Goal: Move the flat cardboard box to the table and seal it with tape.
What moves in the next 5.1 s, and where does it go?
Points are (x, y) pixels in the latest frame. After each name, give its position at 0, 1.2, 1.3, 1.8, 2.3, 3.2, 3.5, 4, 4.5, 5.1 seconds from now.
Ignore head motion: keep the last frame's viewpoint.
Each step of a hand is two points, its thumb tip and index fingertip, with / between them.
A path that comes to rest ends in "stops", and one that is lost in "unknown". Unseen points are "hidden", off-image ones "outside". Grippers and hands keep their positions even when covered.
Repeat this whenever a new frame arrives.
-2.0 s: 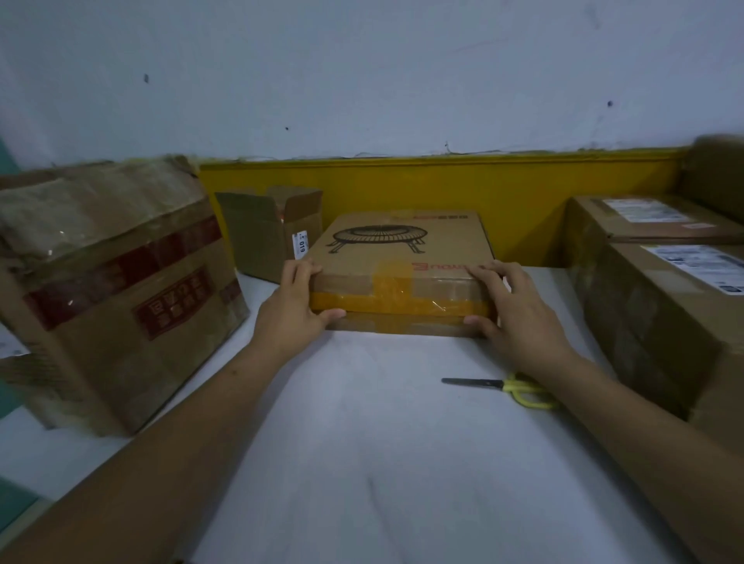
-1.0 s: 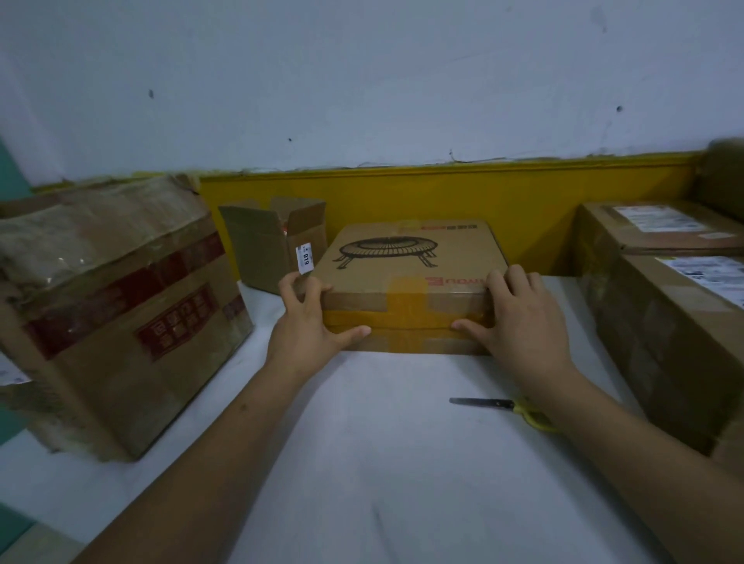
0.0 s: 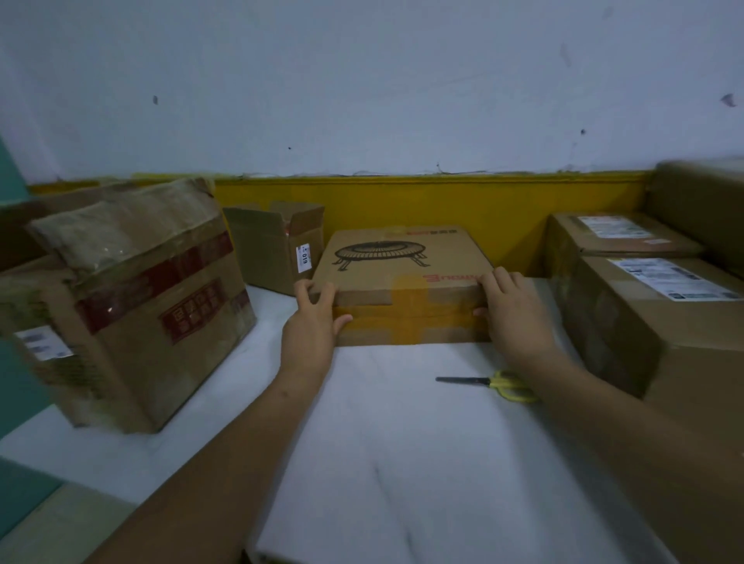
flat cardboard box with grill drawing: (405, 281) (405, 282) (405, 282) (405, 282) (405, 282) (405, 282) (405, 282) (405, 282) (387, 273) (393, 275)
roll of clear packing tape: hidden outside outside (316, 392) (419, 338) (434, 333) (430, 333) (418, 332) (408, 331) (332, 316)
left hand: (347, 313)/(331, 293) (178, 515)/(167, 539) (171, 508)/(156, 529) (358, 382)/(335, 327) (463, 378)/(435, 360) (475, 368)/(448, 358) (468, 366)/(442, 359) (462, 365)/(438, 362) (458, 365)/(427, 357) (376, 329)/(355, 308)
right hand: (480, 306)/(480, 285) (169, 495)/(153, 501) (164, 494)/(164, 506) (376, 345)/(391, 350) (487, 329)/(498, 339) (518, 310)/(510, 313) (507, 301)/(502, 305) (497, 307)/(488, 313) (464, 315)/(456, 265) (461, 308)/(458, 272)

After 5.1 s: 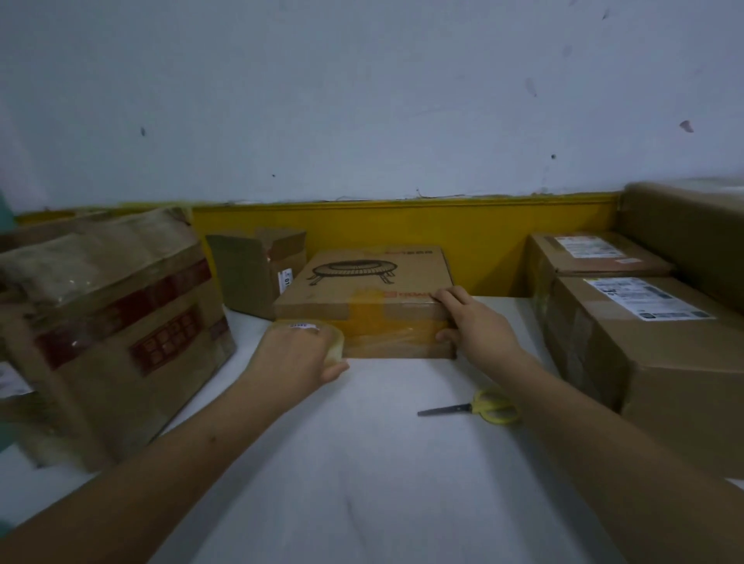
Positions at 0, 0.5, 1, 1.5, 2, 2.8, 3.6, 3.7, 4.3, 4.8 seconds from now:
flat cardboard box with grill drawing: (367, 299) (388, 305) (409, 312) (415, 309) (415, 308) (413, 305) (414, 304) (413, 303) (409, 310) (409, 311)
roll of clear packing tape: (307, 342) (281, 359) (270, 326) (280, 318) (289, 344) (282, 337) (279, 318) (281, 316) (283, 364) (287, 362)
left hand: (351, 354)/(331, 334) (306, 389)/(290, 366) (311, 334)/(278, 318) (322, 320)/(296, 283) (328, 330)/(321, 301) (331, 338)/(317, 306) (321, 345)/(321, 276) (322, 347)/(326, 273) (327, 356)/(329, 298) (328, 356)/(327, 298)
right hand: (438, 331)/(434, 294) (465, 333)/(458, 296) (482, 349)/(474, 306) (481, 344)/(466, 300) (493, 343)/(468, 298) (405, 353)/(414, 294) (406, 346)/(412, 287) (406, 344)/(412, 286) (372, 362)/(410, 309) (417, 346)/(409, 292)

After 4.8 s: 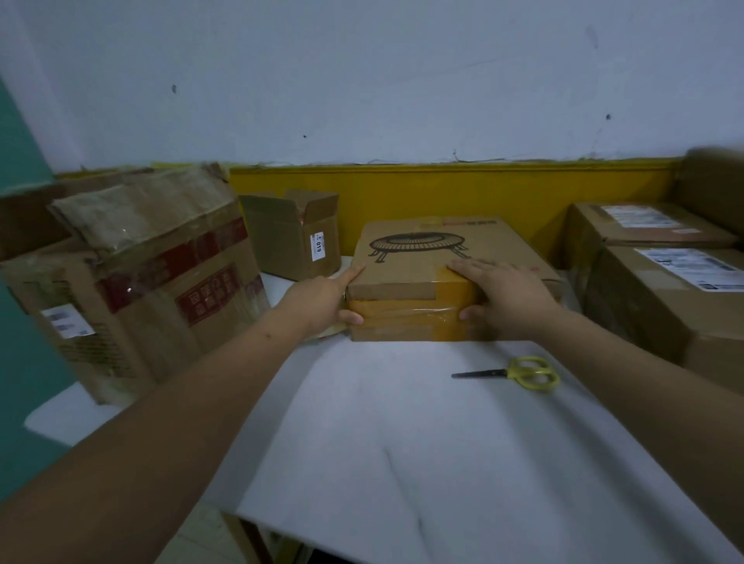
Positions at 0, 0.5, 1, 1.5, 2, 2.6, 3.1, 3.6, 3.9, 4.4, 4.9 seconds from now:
flat cardboard box with grill drawing: (444, 277) (441, 278) (457, 212) (473, 232) (454, 235) (460, 234) (462, 219) stops
roll of clear packing tape: (323, 321) (323, 326) (284, 190) (332, 165) (349, 168) (380, 216) (434, 219) (439, 226) (437, 223) (432, 231) (409, 237)
yellow-handled scissors: (511, 373) (511, 373) (511, 373) (511, 373) (511, 373) (511, 373) (511, 373) (511, 372) (530, 335) (511, 161) (464, 169)
left hand: (363, 317)/(362, 260) (374, 312)/(362, 257) (356, 133)/(344, 137) (391, 98)/(381, 121) (379, 123)/(374, 150) (411, 148)/(400, 194) (449, 160)/(460, 180) (459, 169)/(469, 193) (455, 169)/(459, 184) (454, 169)/(450, 185) (425, 181)/(424, 192)
right hand: (455, 311)/(448, 256) (492, 313)/(521, 259) (551, 66)/(595, 35) (589, 107)/(601, 98) (423, 113)/(413, 119) (398, 142)/(404, 117) (541, 153)/(536, 158) (528, 370)/(532, 363) (550, 337)/(554, 333) (509, 149)/(538, 194) (448, 170)/(484, 191)

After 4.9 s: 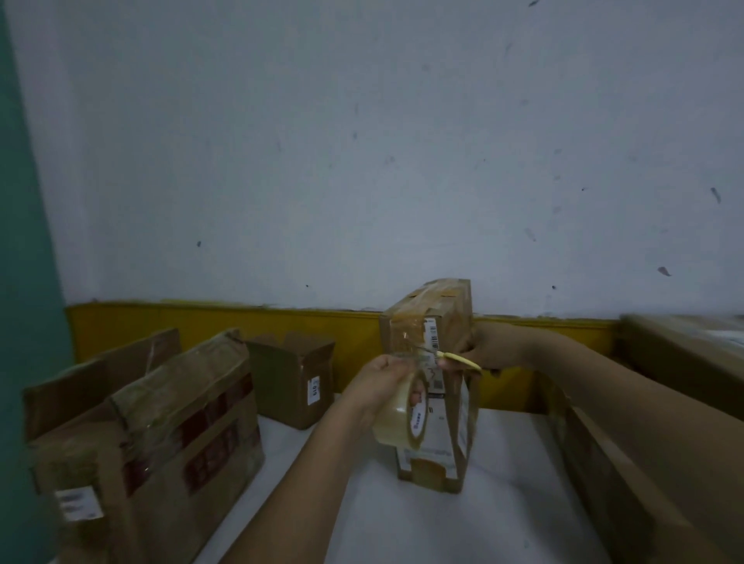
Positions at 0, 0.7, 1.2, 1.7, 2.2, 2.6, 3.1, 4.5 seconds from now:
flat cardboard box with grill drawing: (435, 384) (435, 384) (435, 384) (435, 384) (435, 384) (435, 384) (441, 392) (483, 385)
roll of clear packing tape: (402, 408) (368, 513) (315, 551) outside outside stops
yellow-handled scissors: (444, 356) (445, 516) (449, 515) stops
left hand: (413, 361)/(413, 366) (379, 495)/(384, 475) (342, 517)/(336, 489) outside outside outside/(301, 531) (421, 308)/(418, 288) (462, 330)/(452, 308)
right hand: (432, 360)/(462, 378) (460, 517)/(460, 511) (339, 476)/(345, 479) outside outside/(284, 515) (309, 558)/(325, 517) (439, 319)/(443, 304) (508, 332)/(505, 276)

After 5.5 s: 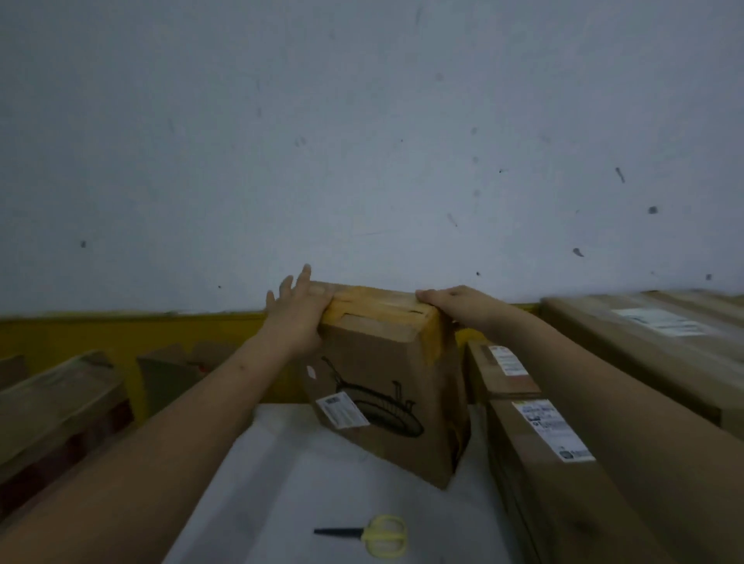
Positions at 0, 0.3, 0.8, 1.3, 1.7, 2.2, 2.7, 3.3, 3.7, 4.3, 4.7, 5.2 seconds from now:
flat cardboard box with grill drawing: (386, 378) (401, 383) (404, 378) (381, 350) (383, 343) (388, 368) (393, 389) stops
roll of clear packing tape: outside outside outside outside outside outside outside outside outside (310, 317) (338, 292) (322, 292)
left hand: (311, 338)/(337, 284) (462, 304)/(442, 288) (408, 287)/(356, 307) (363, 319)/(354, 318) (357, 316)/(347, 310) (373, 306)/(344, 289) (203, 489)/(223, 482) outside outside (363, 258)/(341, 282) (387, 245)/(371, 260) (366, 247)/(349, 264)
right hand: (414, 289)/(414, 309) (445, 287)/(431, 299) (448, 298)/(425, 303) (430, 341)/(407, 304) (412, 353)/(407, 308) (405, 303)/(390, 293) (235, 428)/(222, 423) outside outside (358, 272)/(366, 284) (399, 261)/(425, 282) (393, 270)/(397, 282)

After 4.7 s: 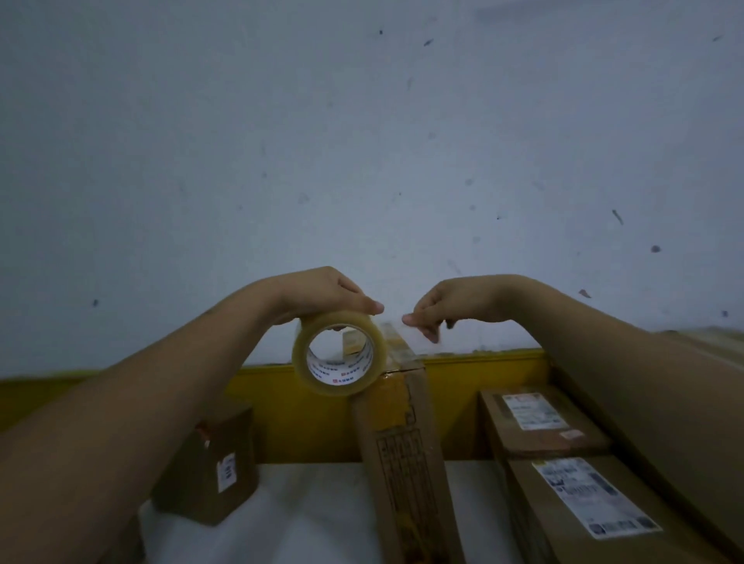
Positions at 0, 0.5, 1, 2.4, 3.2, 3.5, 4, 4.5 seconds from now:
flat cardboard box with grill drawing: (403, 448) (403, 448) (403, 448) (451, 442) (394, 480) (398, 479) (376, 529) (382, 509)
roll of clear packing tape: (339, 352) (321, 351) (312, 367) (384, 469) (330, 464) (335, 457) (336, 486) (170, 557)
left hand: (387, 305)/(372, 319) (366, 305)/(350, 321) (373, 339)/(338, 349) (413, 409)/(375, 435) (329, 408)/(331, 436) (320, 417)/(337, 424) (329, 436)/(341, 443) (271, 507)/(218, 512)
right hand: (400, 319)/(427, 339) (394, 326)/(400, 337) (409, 328)/(422, 334) (440, 349)/(446, 336) (439, 387)/(454, 406) (442, 386)/(451, 395) (400, 459)/(420, 454) (405, 468)/(422, 448)

